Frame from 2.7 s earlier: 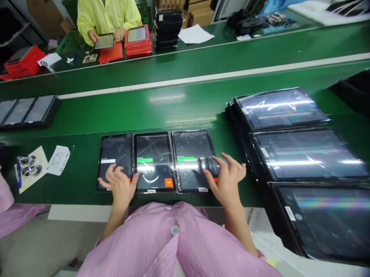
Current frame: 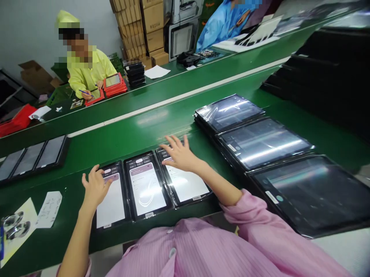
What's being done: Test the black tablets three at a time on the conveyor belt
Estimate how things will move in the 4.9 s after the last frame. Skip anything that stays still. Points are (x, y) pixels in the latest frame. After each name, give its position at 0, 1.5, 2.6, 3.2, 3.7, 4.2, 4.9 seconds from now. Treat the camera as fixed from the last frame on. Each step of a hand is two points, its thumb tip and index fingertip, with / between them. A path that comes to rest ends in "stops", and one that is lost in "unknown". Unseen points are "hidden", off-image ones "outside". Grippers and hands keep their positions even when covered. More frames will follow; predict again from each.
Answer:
right hand: (161, 162)/(160, 147) (185, 135)/(177, 143) (181, 142)/(183, 139) (155, 199)/(151, 178) (170, 177)/(165, 160) (158, 193)/(154, 177) (197, 169)/(195, 157)

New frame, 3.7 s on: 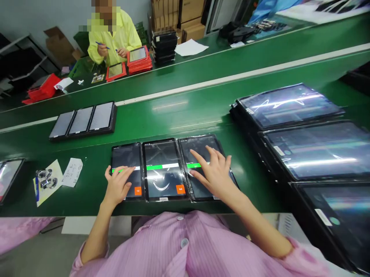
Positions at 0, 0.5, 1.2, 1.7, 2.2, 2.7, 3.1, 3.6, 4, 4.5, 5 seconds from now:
left hand: (131, 181)/(135, 167) (136, 173)/(137, 162) (140, 147)/(143, 143) (141, 155)/(140, 144) (141, 151)/(139, 145) (140, 151)/(137, 145) (168, 156)/(173, 135) (166, 161)/(177, 152) (166, 160)/(176, 150) (150, 160)/(151, 144) (110, 195)/(106, 192)
right hand: (192, 168)/(190, 150) (175, 180)/(173, 164) (226, 165)/(226, 152) (223, 153)/(222, 151) (222, 151)/(219, 145) (221, 150)/(219, 145) (221, 150)/(220, 142) (222, 150)/(222, 142) (221, 150)/(222, 141) (222, 151)/(222, 141) (223, 154)/(223, 142)

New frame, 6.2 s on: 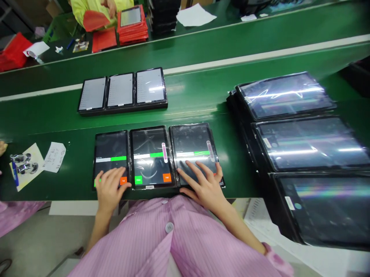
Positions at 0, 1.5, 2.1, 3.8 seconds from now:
left hand: (126, 180)/(123, 169) (106, 195)/(98, 180) (136, 192)/(138, 180) (165, 138)/(166, 133)
right hand: (180, 186)/(178, 170) (213, 173)/(210, 163) (215, 127)/(212, 124) (212, 132)/(217, 127)

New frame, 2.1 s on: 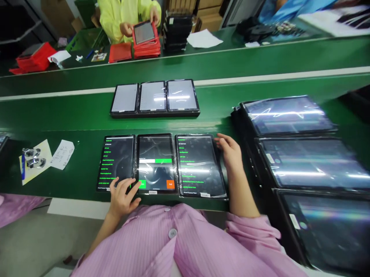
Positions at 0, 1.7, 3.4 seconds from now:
left hand: (139, 196)/(141, 183) (171, 145)/(172, 140) unknown

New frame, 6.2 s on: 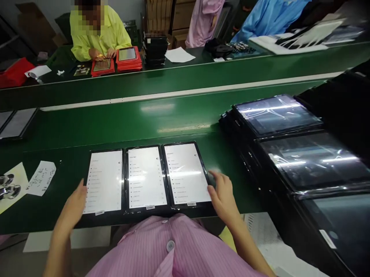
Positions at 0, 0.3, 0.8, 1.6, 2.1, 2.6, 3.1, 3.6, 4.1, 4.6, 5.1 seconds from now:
right hand: (206, 186)/(202, 177) (177, 196)/(173, 185) (201, 190)/(195, 179) (190, 188)/(189, 175) (182, 185)/(181, 172) (189, 183)/(191, 166) (179, 174)/(178, 158) (148, 167)/(145, 151) (180, 159)/(177, 147) (155, 163)/(154, 150) (191, 152)/(189, 147)

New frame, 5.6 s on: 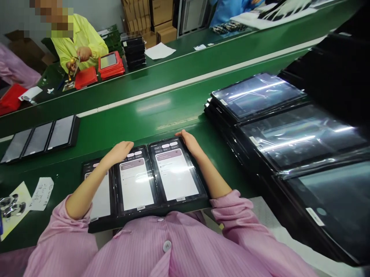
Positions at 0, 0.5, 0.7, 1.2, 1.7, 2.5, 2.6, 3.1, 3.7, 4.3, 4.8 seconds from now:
left hand: (132, 143)/(130, 152) (147, 148)/(148, 142) (146, 147)/(149, 141) (111, 152)/(114, 146) (84, 171)/(91, 163) (94, 201)/(98, 183) (99, 202)/(102, 185) (97, 196)/(98, 181) (114, 162)/(114, 155) (113, 163)/(112, 157) (114, 159)/(114, 153)
right hand: (183, 130)/(175, 136) (186, 127)/(176, 138) (184, 130)/(175, 132) (179, 135)/(180, 128) (168, 168)/(167, 154) (147, 191)/(146, 171) (145, 194)/(144, 174) (185, 178)/(187, 167) (189, 156)/(189, 151) (190, 156)/(188, 149) (190, 155)/(187, 148)

